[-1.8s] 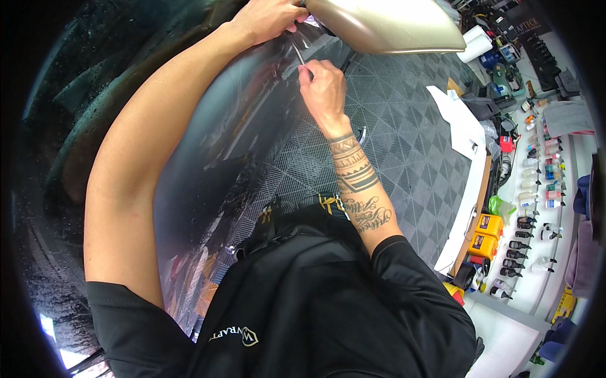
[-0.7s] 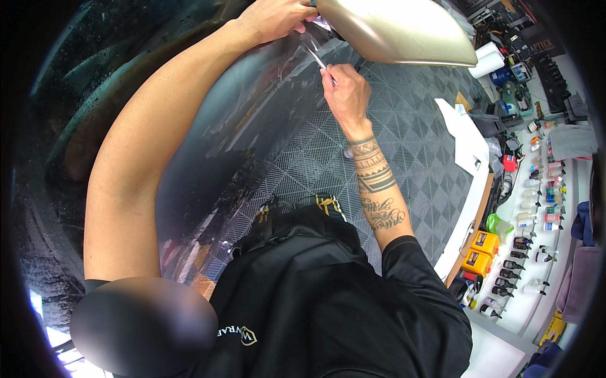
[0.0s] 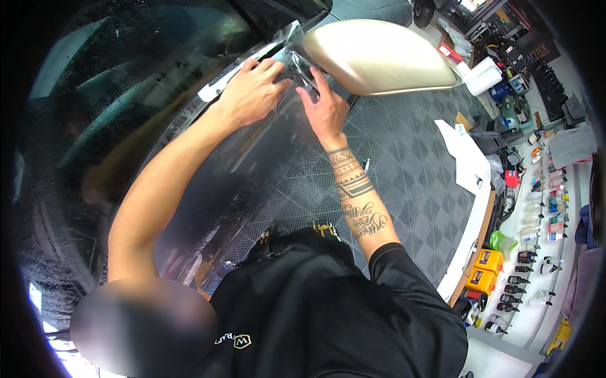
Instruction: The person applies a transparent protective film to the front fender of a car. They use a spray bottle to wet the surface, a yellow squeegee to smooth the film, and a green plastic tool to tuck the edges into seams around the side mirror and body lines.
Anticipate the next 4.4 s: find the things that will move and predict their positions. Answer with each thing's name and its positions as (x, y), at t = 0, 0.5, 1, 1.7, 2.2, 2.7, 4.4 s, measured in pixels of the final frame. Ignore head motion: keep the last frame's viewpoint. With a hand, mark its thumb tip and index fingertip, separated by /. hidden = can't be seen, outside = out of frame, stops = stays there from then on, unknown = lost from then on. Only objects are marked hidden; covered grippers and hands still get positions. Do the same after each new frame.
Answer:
slim silver utility knife: (306, 77) (317, 65) (319, 63) (311, 74) (316, 66) (376, 24) hidden
transparent protective film: (237, 156) (243, 166) (246, 175) (251, 174) (250, 171) (250, 144) (254, 140)
left hand: (276, 96)/(286, 79) (286, 89)/(296, 74) (282, 95)/(294, 79) (281, 92)/(291, 73) (281, 89)/(293, 72) (283, 49)/(293, 38) (297, 40)/(297, 22)
right hand: (303, 88)/(312, 74) (311, 66)/(314, 68) (309, 66)/(313, 59) (305, 72)/(307, 66) (309, 63)/(313, 57) (374, 33)/(347, 48) (503, 237)/(530, 227)

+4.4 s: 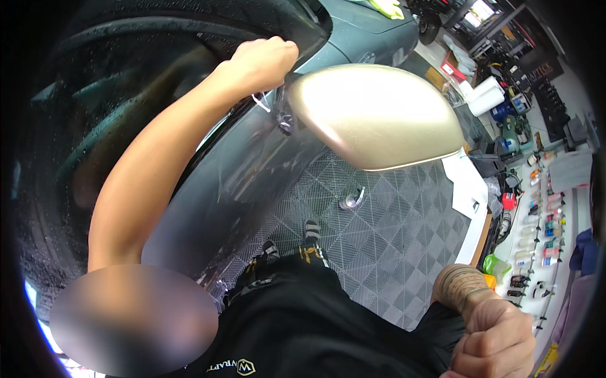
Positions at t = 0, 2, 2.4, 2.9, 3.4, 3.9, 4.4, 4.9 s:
yellow squeegee: hidden hidden (273, 321) (240, 152) (277, 184) (289, 160) (222, 147) (213, 119)
spray bottle with silver trigger head: (351, 200) (401, 220) (430, 206) (433, 198) (382, 12) (295, 12) (487, 137) (389, 272)
transparent protective film: (241, 175) (202, 225) (202, 225) (234, 206) (203, 216) (203, 209) (221, 212) (219, 205)
left hand: (284, 78)/(285, 56) (334, 340)/(327, 339) (250, 306)/(261, 304) (250, 98)/(239, 86) (255, 133)/(250, 122) (271, 137)/(266, 126) (253, 94)/(237, 84) (242, 77)/(235, 73)
right hand: outside (393, 220)/(388, 214) (409, 193)/(412, 172) (445, 169)/(441, 157) (387, 20)/(347, 21) (304, 27)/(289, 48) (517, 131)/(491, 82) (387, 278)/(383, 260)

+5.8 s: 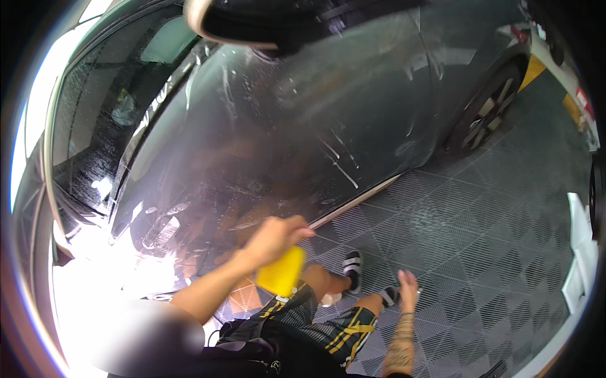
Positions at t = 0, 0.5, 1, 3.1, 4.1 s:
yellow squeegee: (281, 271) (361, 145) hidden hidden (235, 43)
transparent protective film: (260, 146) (265, 74) (273, 63) (271, 79) (241, 99)
left hand: (337, 218)/(330, 216) outside outside outside outside
right hand: (412, 276)/(422, 272) (355, 132)/(367, 87) outside unknown

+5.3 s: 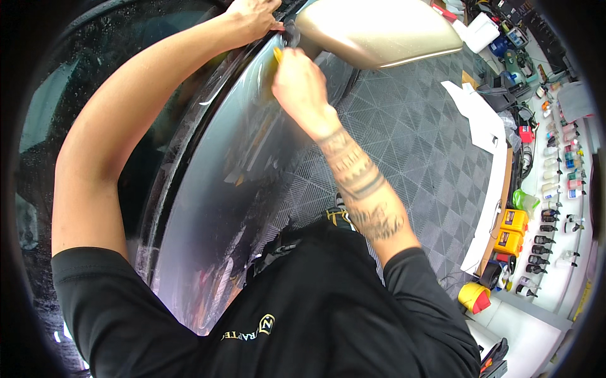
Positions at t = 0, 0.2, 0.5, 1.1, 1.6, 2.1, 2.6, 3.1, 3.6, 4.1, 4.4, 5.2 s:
yellow squeegee: (278, 56) (290, 42) (306, 27) (292, 57) (264, 75) (279, 61) (290, 51) (290, 57) (293, 79) (297, 107) (294, 98) (285, 101)
transparent protective film: (237, 161) (237, 164) (238, 180) stops
left hand: (262, 36)/(273, 30) (266, 18)/(287, 15) outside (184, 150)/(200, 106) (210, 182)/(218, 155) (253, 205)/(258, 182) (254, 241)/(263, 220) (272, 270)/(281, 251) (302, 286)/(308, 267) (300, 283)/(305, 265) (297, 277)/(302, 259) (318, 298)/(317, 283)
right hand: (282, 64)/(286, 59) (270, 42)/(274, 40) (277, 1)/outside (290, 60)/(292, 53) (264, 69)/(263, 64) (277, 66)/(280, 59) (267, 67)/(268, 58) (281, 70)/(278, 65) (291, 94)/(286, 82) (303, 114)/(297, 99) (303, 105)/(298, 94) (297, 103)/(287, 91)

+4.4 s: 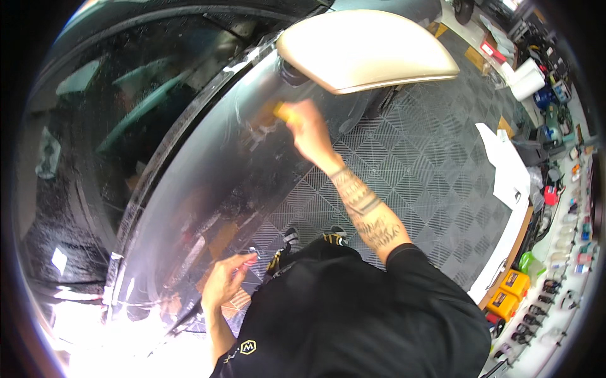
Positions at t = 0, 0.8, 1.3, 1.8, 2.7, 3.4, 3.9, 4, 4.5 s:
slim silver utility knife: hidden hidden hidden hidden hidden (362, 241) (356, 241) (332, 248) (332, 251)
yellow squeegee: (283, 112) (276, 114) (268, 208) (297, 315) (291, 322) (275, 323) (280, 329) (282, 328) (305, 295)
left hand: (244, 268)/(253, 255) (255, 293)/(259, 280) (283, 265)/(242, 239) (275, 311)/(285, 305) (281, 303)/(282, 307) (278, 301)/(284, 309) (275, 307)/(283, 310) (283, 294)/(298, 298) (327, 260)/(334, 274)
right hand: (291, 120)/(286, 110) (288, 118)/(278, 105) (266, 208)/(257, 205) (273, 268)/(274, 267) outside (384, 240)/(379, 241) (372, 240)/(369, 241) (354, 246)/(350, 246) (378, 269)/(363, 262)

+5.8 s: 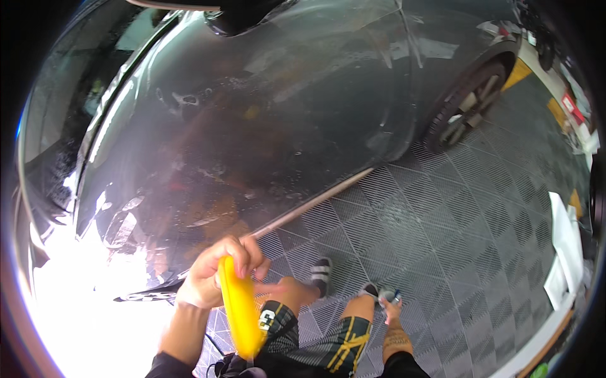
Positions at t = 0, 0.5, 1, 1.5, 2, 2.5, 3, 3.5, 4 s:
yellow squeegee: (241, 307) outside outside stops
spray bottle with silver trigger head: (388, 297) (388, 313) (371, 269) (387, 294) (428, 292) (406, 285) (398, 280) stops
green plastic tucking tool: hidden hidden hidden hidden hidden (163, 325) (282, 265) (229, 124) (224, 85)
transparent protective film: (237, 142) (237, 142) (237, 142) (237, 142) (237, 142) (237, 142) (237, 142) (237, 142) (180, 130)
right hand: (380, 300)/(398, 299) (379, 325)/(390, 314) (367, 264)/(379, 246) (391, 290)/(410, 252) (428, 288)/(446, 269) (405, 294)/(406, 288) (321, 251)/(308, 252) (223, 130)/(226, 127) (217, 98)/(221, 101)

